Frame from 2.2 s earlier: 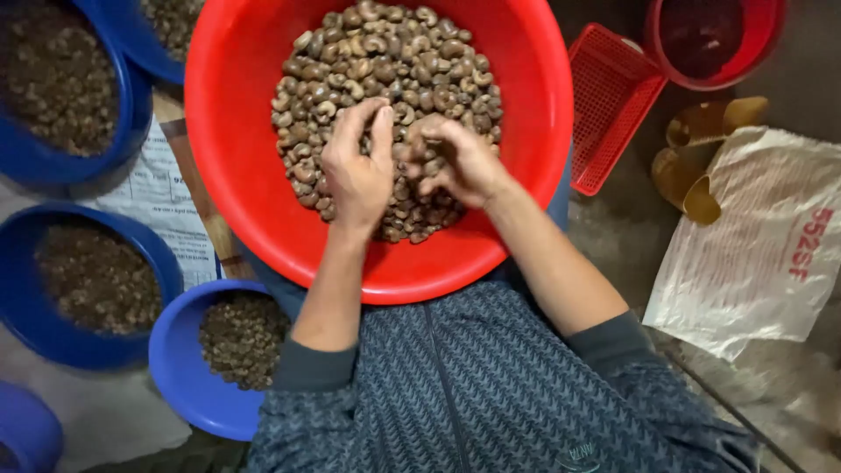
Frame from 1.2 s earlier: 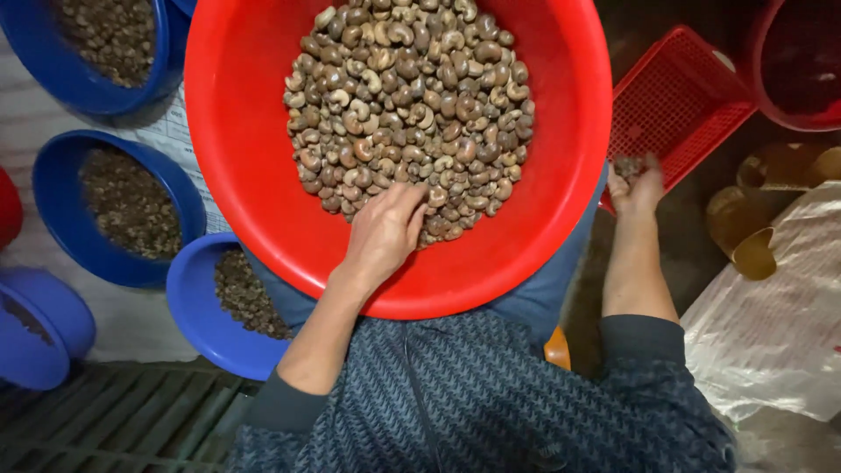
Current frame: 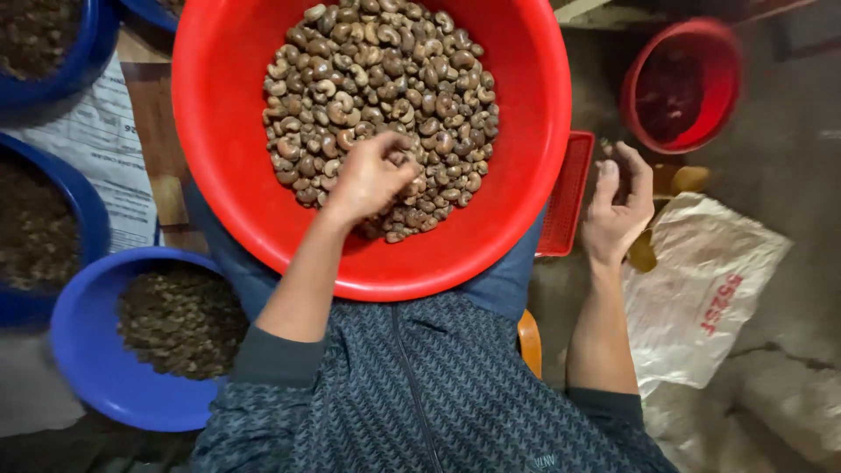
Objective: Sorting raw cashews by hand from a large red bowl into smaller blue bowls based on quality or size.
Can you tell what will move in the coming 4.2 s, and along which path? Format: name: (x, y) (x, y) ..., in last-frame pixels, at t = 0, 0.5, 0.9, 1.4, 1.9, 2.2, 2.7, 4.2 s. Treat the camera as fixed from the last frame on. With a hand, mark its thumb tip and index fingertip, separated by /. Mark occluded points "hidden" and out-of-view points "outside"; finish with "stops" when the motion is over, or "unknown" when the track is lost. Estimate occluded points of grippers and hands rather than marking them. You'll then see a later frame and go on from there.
handful of raw cashews: hidden hidden hidden hidden hidden (460, 153) (409, 191) hidden
left hand: (415, 173)/(410, 150) (350, 155)/(355, 164) (396, 171)/(393, 178) (353, 134)/(369, 137) (369, 200)/(378, 187) (375, 184)/(373, 182) (378, 196)/(377, 187) (364, 141)/(374, 141)
right hand: (610, 162)/(620, 143) (439, 170)/(438, 156) (442, 158)/(447, 154) (418, 175)/(426, 165) (424, 177)/(439, 171) (460, 125)/(458, 139) (407, 195)/(408, 185) (401, 200)/(410, 183)

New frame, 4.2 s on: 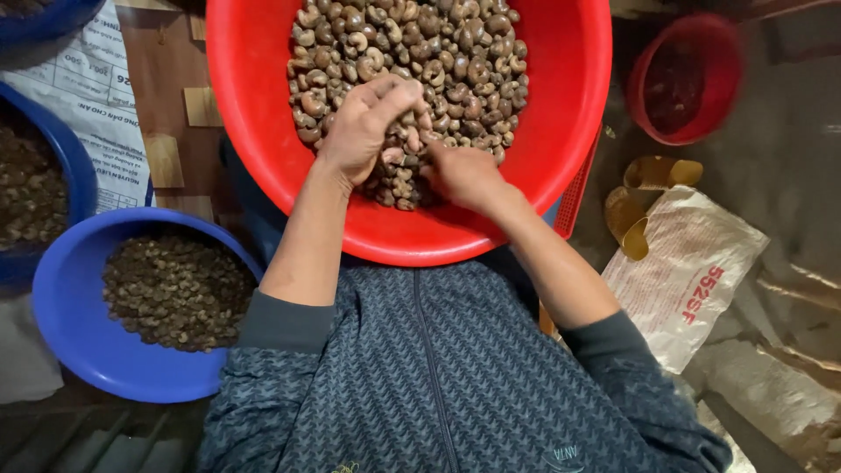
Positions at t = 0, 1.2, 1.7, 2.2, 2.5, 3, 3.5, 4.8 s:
handful of raw cashews: hidden hidden (472, 161) (466, 161) (463, 161) (458, 162) (501, 149) (606, 191)
left hand: (418, 95)/(426, 98) (406, 168)/(408, 166) (412, 168)/(412, 159) (421, 166)/(430, 165) (409, 163)/(409, 165) (414, 177)/(419, 165) (424, 171)/(436, 153) (408, 166)/(406, 165)
right hand: (428, 170)/(437, 153) (460, 169)/(457, 170) (465, 157)/(461, 156) (455, 176)/(455, 166) (451, 171)/(442, 166) (450, 172)/(451, 146) (508, 88)/(483, 119) (639, 171)/(614, 168)

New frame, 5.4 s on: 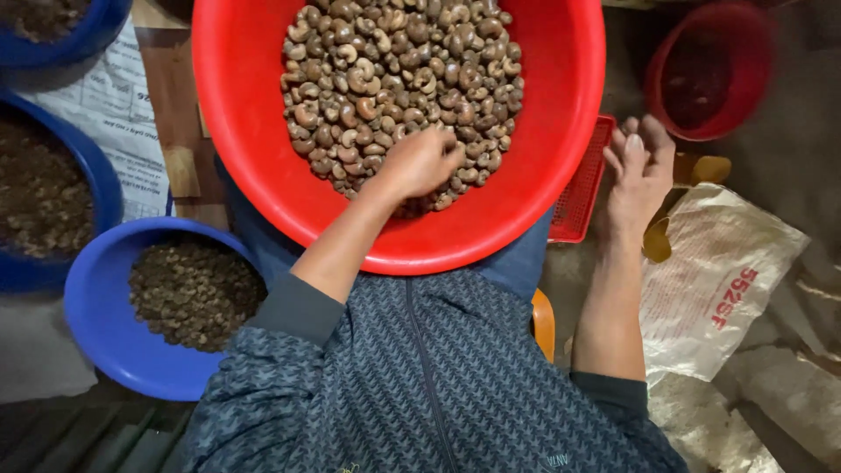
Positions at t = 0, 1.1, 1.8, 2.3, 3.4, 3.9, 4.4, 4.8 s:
handful of raw cashews: hidden hidden (469, 162) hidden (452, 161) hidden hidden hidden
small bunch of raw cashews: hidden hidden hidden hidden hidden (397, 125) (373, 138) (374, 130)
left hand: (460, 159)/(450, 165) (387, 166)/(385, 171) (391, 158)/(390, 164) (392, 162)/(391, 163) (400, 169)/(395, 161) (417, 131)/(413, 133) (391, 93)/(400, 111) (389, 92)/(394, 93)
right hand: (637, 136)/(651, 120) (424, 161)/(424, 158) (458, 122)/(460, 141) (443, 171)/(448, 175) (435, 157)/(441, 161) (422, 188)/(421, 181) (412, 187)/(406, 179) (395, 181)/(402, 166)

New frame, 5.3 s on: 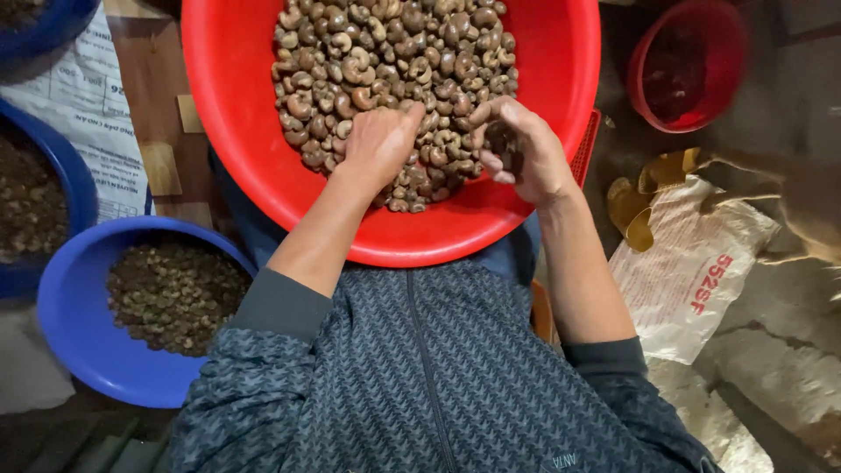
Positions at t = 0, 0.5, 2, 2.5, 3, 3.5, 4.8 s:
handful of raw cashews: (502, 142) hidden hidden (504, 123) (462, 126) hidden (394, 153)
small bunch of raw cashews: hidden hidden (354, 114) (361, 115) (367, 117) (343, 100) (352, 119)
left hand: (409, 136)/(406, 134) (393, 140)/(395, 133) (364, 59)/(374, 73) (399, 136)/(397, 117) (387, 85)/(391, 87) (362, 92)/(350, 73) (372, 117)/(362, 109)
right hand: (510, 108)/(476, 113) (449, 135)/(456, 133) (430, 148)/(432, 137) (509, 93)/(496, 93) (454, 81)/(455, 109) (412, 109)/(416, 87) (397, 130)/(386, 134)

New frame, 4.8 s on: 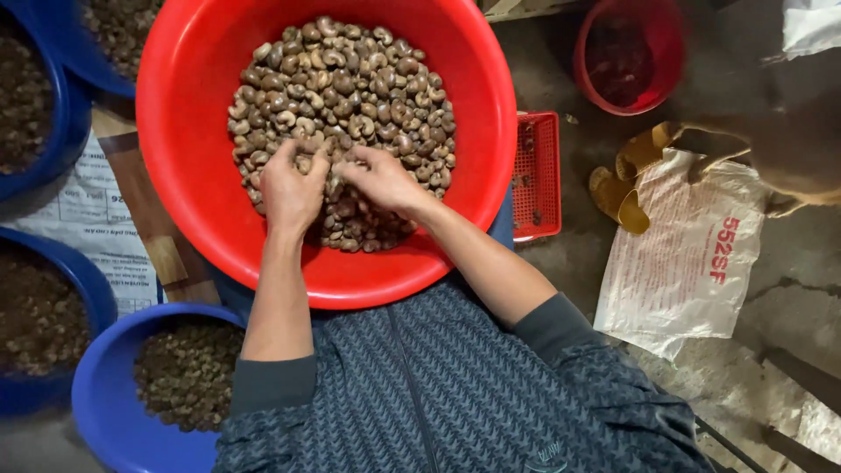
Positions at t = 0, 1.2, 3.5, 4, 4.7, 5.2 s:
handful of raw cashews: (352, 184) (511, 147) hidden hidden hidden hidden
small bunch of raw cashews: (305, 163) (335, 175) hidden hidden hidden hidden
left hand: (321, 157)/(312, 152) (346, 162)/(343, 139) (421, 209)/(414, 189) (365, 153)/(365, 175) (363, 180)/(363, 178) (367, 178)/(373, 168)
right hand: (349, 163)/(343, 169) (532, 111)/(497, 116) unknown

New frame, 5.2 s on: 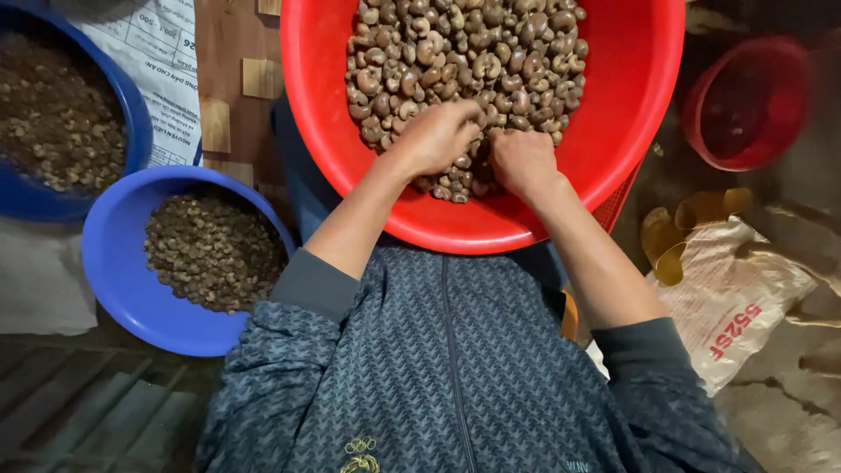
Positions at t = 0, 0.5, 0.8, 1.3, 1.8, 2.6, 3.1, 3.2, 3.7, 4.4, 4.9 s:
handful of raw cashews: hidden (550, 146) (585, 122) hidden hidden (571, 137) hidden hidden hidden (672, 139) (608, 141)
left hand: (474, 132)/(481, 124) (469, 154)/(467, 151) (465, 157)/(462, 152) (473, 84)/(490, 89) (458, 131)/(458, 108) (456, 151)/(457, 146) (467, 154)/(466, 152) (460, 154)/(464, 150) (468, 154)/(466, 153) (552, 156)/(556, 145) (516, 151)/(501, 155)
right hand: (504, 155)/(506, 146) (546, 119)/(538, 133) (602, 81)/(569, 102) (490, 161)/(505, 159) (495, 170)/(506, 165) (557, 102)/(554, 99) (561, 124)/(564, 114) (546, 141)/(550, 143) (526, 146)/(541, 145) (702, 98)/(676, 118) (611, 127)/(597, 121)

